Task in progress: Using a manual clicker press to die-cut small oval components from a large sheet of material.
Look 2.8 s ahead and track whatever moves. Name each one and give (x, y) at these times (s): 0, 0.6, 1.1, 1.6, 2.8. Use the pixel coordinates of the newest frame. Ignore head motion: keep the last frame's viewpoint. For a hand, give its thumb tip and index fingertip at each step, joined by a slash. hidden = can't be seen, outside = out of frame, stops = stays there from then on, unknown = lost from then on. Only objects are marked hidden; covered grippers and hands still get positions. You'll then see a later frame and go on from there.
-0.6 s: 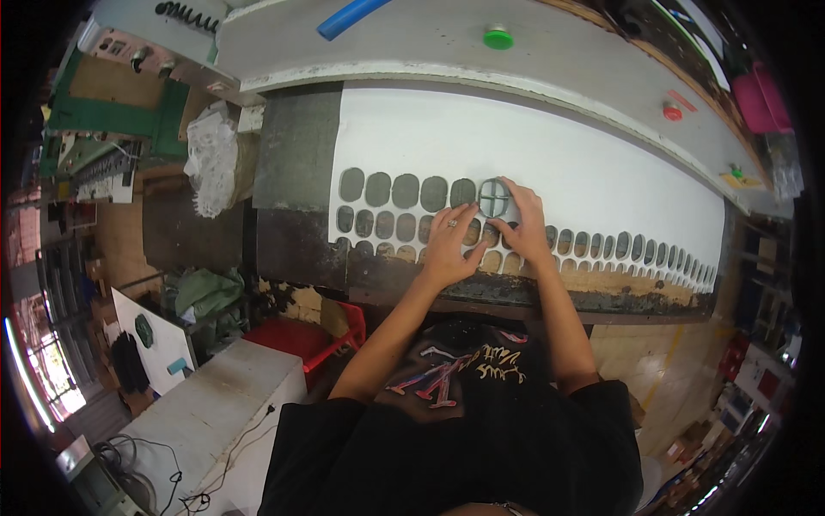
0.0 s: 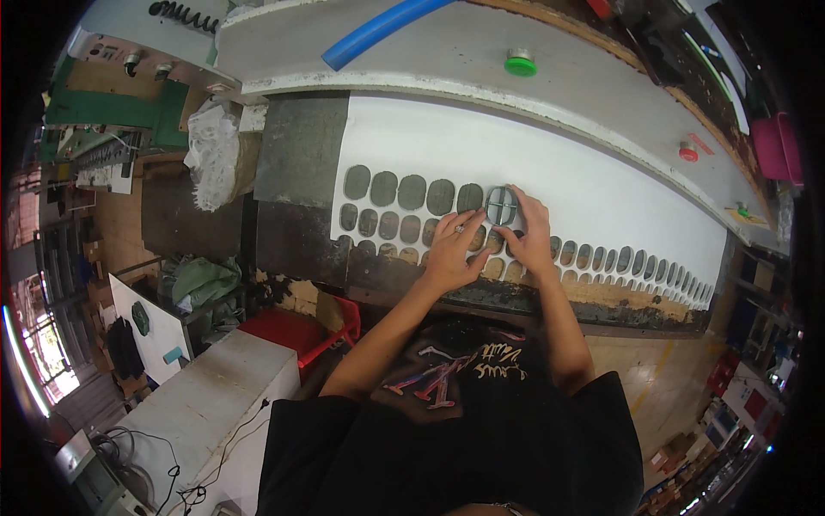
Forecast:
oval metal cutting die: (501, 205) (525, 132) hidden hidden (545, 246)
sliding press table with white perforated sheet: (496, 219) (527, 181) (528, 177) (532, 178) (527, 222)
left hand: (487, 250)/(484, 211) (511, 98)/(490, 90) (470, 186)/(452, 183) (457, 214)/(445, 193) (491, 211)/(479, 199)
right hand: (497, 228)/(512, 186) (490, 248)/(503, 231) (495, 235)/(505, 215) (503, 231)/(512, 208) (547, 234)/(544, 217)

